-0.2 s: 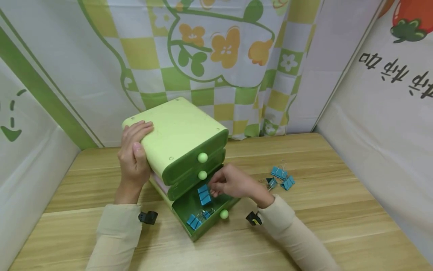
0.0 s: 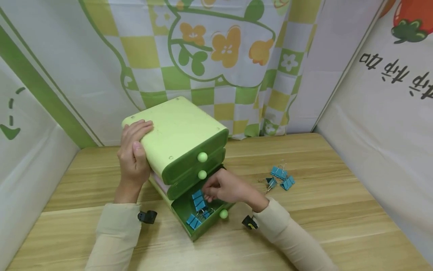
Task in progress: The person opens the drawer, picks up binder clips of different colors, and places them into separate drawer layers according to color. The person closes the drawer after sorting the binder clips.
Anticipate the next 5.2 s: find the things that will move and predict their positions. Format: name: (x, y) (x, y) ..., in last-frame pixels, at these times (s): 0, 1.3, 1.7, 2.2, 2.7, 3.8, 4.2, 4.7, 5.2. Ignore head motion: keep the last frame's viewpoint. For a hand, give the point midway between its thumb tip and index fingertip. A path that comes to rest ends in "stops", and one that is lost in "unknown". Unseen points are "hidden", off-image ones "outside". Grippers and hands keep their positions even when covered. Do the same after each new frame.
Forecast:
blue binder clip: (279, 172) (279, 172) (279, 172) (279, 172) (276, 174) (261, 160) (247, 162) (229, 177) (220, 193)
right hand: (199, 192) (220, 173) (248, 159) (277, 161) (270, 163) (261, 151) (248, 152) (230, 164) (218, 179)

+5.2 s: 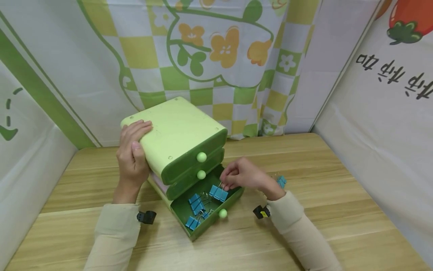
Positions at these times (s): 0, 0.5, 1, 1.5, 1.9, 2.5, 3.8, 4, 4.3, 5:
blue binder clip: (219, 193) (215, 202) stops
blue binder clip: (270, 183) (270, 183) (270, 183) (270, 183) (270, 183) (269, 185) (240, 168) (235, 172) (231, 181) (225, 196)
right hand: (217, 180) (212, 189) (218, 180) (243, 169) (255, 179) (255, 175) (241, 157) (236, 160) (229, 167) (217, 184)

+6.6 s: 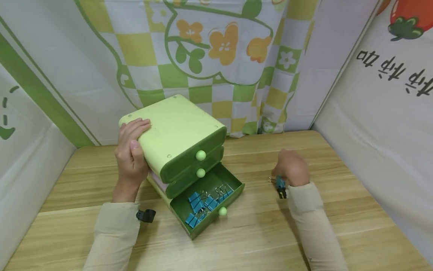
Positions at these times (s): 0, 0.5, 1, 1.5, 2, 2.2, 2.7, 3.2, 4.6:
blue binder clip: (280, 182) (269, 176) (241, 162) (227, 169) (216, 179) (211, 182) (209, 188) stops
right hand: (272, 173) (272, 168) (245, 157) (230, 163) (217, 170) (212, 174) (210, 175) (217, 167) (216, 210)

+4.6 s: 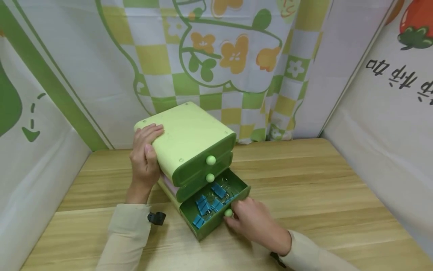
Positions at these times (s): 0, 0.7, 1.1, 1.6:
green bottom drawer: (214, 202) (208, 196) (205, 194) (204, 193)
right hand: (224, 214) (212, 200) (209, 195) (206, 194)

